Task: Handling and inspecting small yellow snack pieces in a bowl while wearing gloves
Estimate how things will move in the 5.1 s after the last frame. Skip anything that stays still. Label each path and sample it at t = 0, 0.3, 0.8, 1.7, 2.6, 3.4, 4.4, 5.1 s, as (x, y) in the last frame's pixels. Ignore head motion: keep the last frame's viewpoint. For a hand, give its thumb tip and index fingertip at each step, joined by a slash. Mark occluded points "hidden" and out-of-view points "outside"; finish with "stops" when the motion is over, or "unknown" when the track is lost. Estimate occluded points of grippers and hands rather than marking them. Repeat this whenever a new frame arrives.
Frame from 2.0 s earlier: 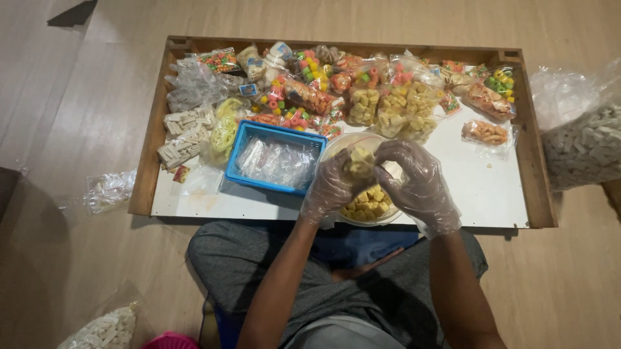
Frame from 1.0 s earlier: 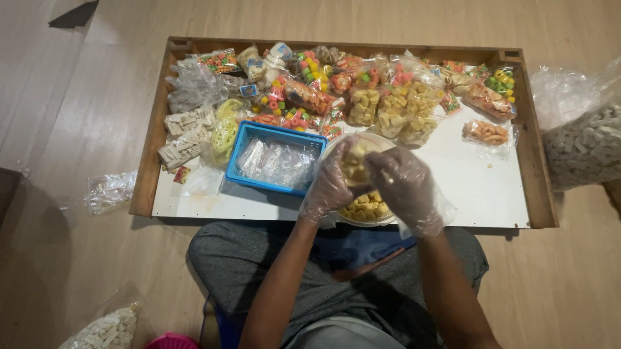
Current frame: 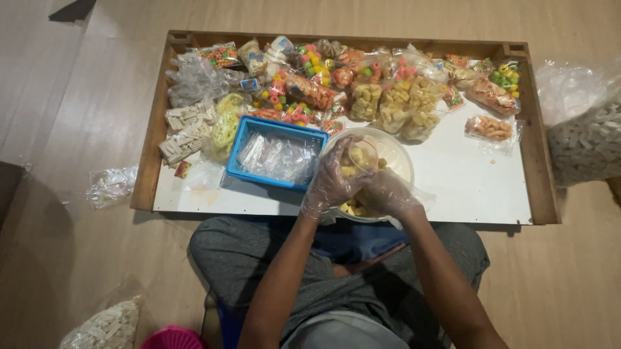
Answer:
left hand: (376, 174)/(356, 135) (377, 174)/(358, 137) (378, 174)/(360, 139) (379, 175)/(361, 130) (376, 169)/(361, 149) (374, 171)/(361, 136) (376, 173)/(366, 140) (382, 175)/(370, 145)
right hand: (358, 199)/(368, 191) (349, 196)/(358, 188) (381, 163)/(384, 149) (363, 171)/(366, 168) (375, 161)/(376, 159) (387, 142)/(384, 137) (372, 189)/(379, 176) (371, 158)/(374, 145)

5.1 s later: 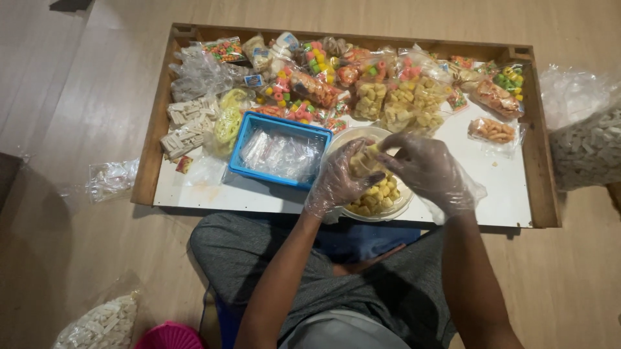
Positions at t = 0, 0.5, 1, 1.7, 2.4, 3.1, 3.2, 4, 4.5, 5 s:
left hand: (387, 174)/(375, 143) (382, 170)/(368, 135) (382, 168)/(367, 144) (365, 178)/(369, 157) (381, 168)/(370, 152) (379, 173)/(367, 140) (378, 169)/(369, 140) (389, 166)/(367, 127) (372, 168)/(360, 133) (375, 165)/(360, 133)
right hand: (377, 156)/(380, 143) (369, 171)/(367, 166) (392, 156)/(381, 141) (376, 154)/(376, 137) (372, 156)/(374, 139) (390, 139)/(390, 140) (386, 142)/(387, 141) (381, 141)/(382, 146) (397, 131)/(395, 130) (386, 155)/(386, 152)

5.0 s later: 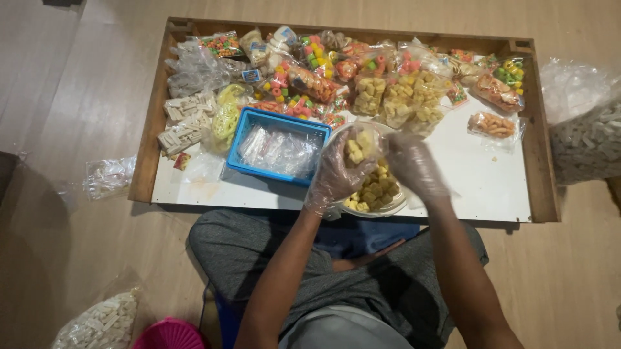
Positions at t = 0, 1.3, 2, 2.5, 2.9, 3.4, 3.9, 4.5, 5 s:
left hand: (374, 160)/(358, 128) (378, 169)/(369, 136) (373, 162)/(353, 126) (368, 158)/(355, 126) (375, 166)/(358, 133) (380, 173)/(363, 136) (387, 173)/(366, 127) (386, 175)/(368, 132) (388, 176)/(369, 145)
right hand: (385, 149)/(385, 147) (369, 159)/(368, 153) (390, 137)/(391, 132) (372, 177)/(379, 171) (377, 169)/(376, 158) (374, 156)/(374, 144) (376, 155)/(377, 153) (385, 159)/(382, 153) (383, 158)/(382, 153)

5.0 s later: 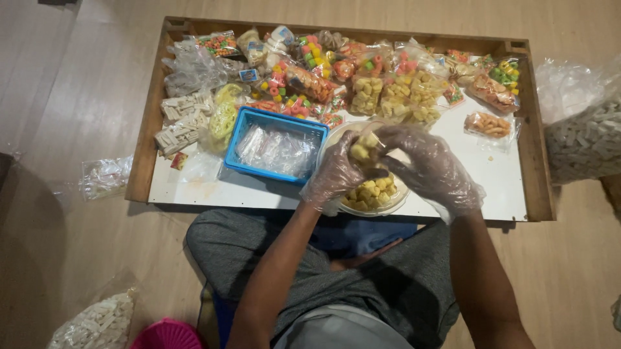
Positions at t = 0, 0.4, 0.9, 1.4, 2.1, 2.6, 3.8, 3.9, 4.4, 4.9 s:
small clear plastic bag of yellow snack pieces: (365, 148) (365, 153) (360, 149) (362, 150) (359, 155) (362, 156) (357, 157) (356, 158) (359, 155) (361, 155)
left hand: (387, 175)/(368, 144) (376, 171)/(372, 151) (375, 161)/(363, 143) (384, 164)/(353, 118) (374, 166)/(357, 131) (383, 171)/(364, 133) (380, 167)/(365, 132) (382, 168)/(365, 127) (384, 170)/(370, 133) (382, 165)/(367, 133)
right hand: (382, 156)/(381, 152) (383, 154)/(379, 148) (382, 145)/(376, 139) (379, 148)/(378, 143) (356, 168)/(360, 155) (355, 148)/(359, 150) (360, 165)/(359, 150) (363, 161)/(363, 152) (371, 157)/(372, 149) (379, 147)/(380, 141)

